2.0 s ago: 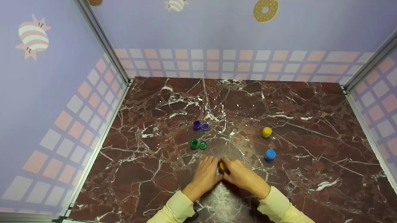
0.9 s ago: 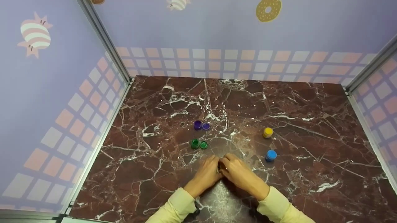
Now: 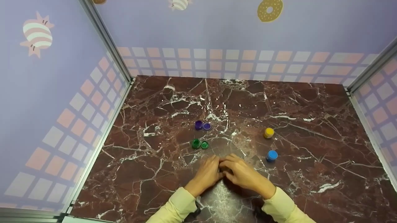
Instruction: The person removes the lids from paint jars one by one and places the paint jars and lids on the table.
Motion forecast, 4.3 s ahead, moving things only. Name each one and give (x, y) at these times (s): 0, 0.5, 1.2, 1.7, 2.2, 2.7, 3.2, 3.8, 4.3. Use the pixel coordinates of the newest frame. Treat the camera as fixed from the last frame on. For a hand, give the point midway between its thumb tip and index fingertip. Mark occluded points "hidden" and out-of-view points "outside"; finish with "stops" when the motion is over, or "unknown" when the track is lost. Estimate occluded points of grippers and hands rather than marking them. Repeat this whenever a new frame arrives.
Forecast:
right hand: (220, 166) (223, 156) (221, 163) (220, 163) (219, 166) (219, 168) (224, 157) (222, 156) (220, 162)

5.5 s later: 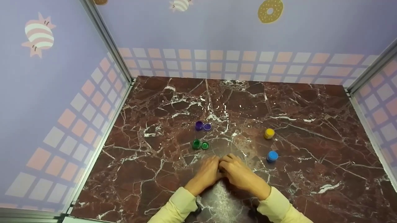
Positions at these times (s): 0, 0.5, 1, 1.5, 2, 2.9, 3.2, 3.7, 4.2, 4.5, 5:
right hand: (219, 168) (224, 156) (223, 155) (221, 161) (221, 164) (219, 168) (221, 160) (226, 151) (221, 158) (221, 162) (222, 164)

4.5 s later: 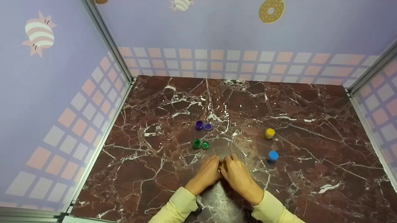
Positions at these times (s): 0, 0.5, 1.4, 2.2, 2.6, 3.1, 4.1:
yellow jar lid: (221, 165) hidden hidden hidden (225, 167) (226, 166) (238, 166)
right hand: (221, 162) (222, 164) (221, 165) (220, 165) (223, 164) (226, 162) (238, 162)

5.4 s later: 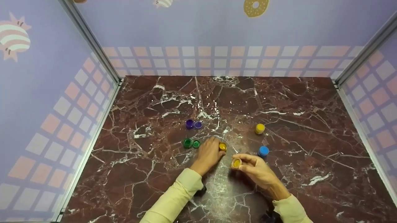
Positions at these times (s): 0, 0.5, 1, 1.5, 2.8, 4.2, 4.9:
dark yellow paint jar: (222, 147) (222, 135) (222, 127) (222, 123) stops
yellow jar lid: (236, 163) (236, 163) (237, 163) (236, 163) (235, 154) (237, 127) (234, 124)
left hand: (220, 145) (220, 134) (219, 126) (220, 123) stops
right hand: (235, 160) (235, 160) (236, 160) (235, 160) (232, 150) (233, 125) (233, 121)

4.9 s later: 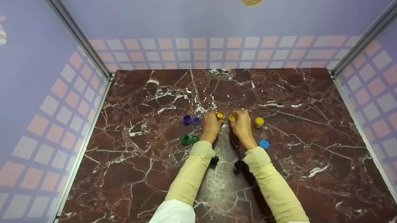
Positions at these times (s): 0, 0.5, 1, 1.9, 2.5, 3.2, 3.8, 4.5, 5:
right hand: (231, 115) (227, 116) (226, 116) (228, 117) (231, 120) (249, 127) (257, 137) stops

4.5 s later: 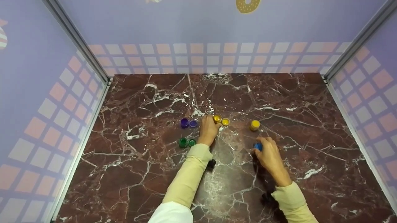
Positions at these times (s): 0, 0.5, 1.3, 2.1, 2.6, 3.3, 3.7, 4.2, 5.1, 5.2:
blue paint jar: (258, 147) (258, 147) (252, 150) (244, 153) (238, 158) (229, 164) (223, 166) stops
left hand: (216, 120) (215, 119) (211, 121) (219, 141) (220, 152) (217, 162) (216, 165) stops
right hand: (253, 142) (253, 142) (246, 145) (237, 150) (232, 153) (222, 160) (218, 163) (217, 164) stops

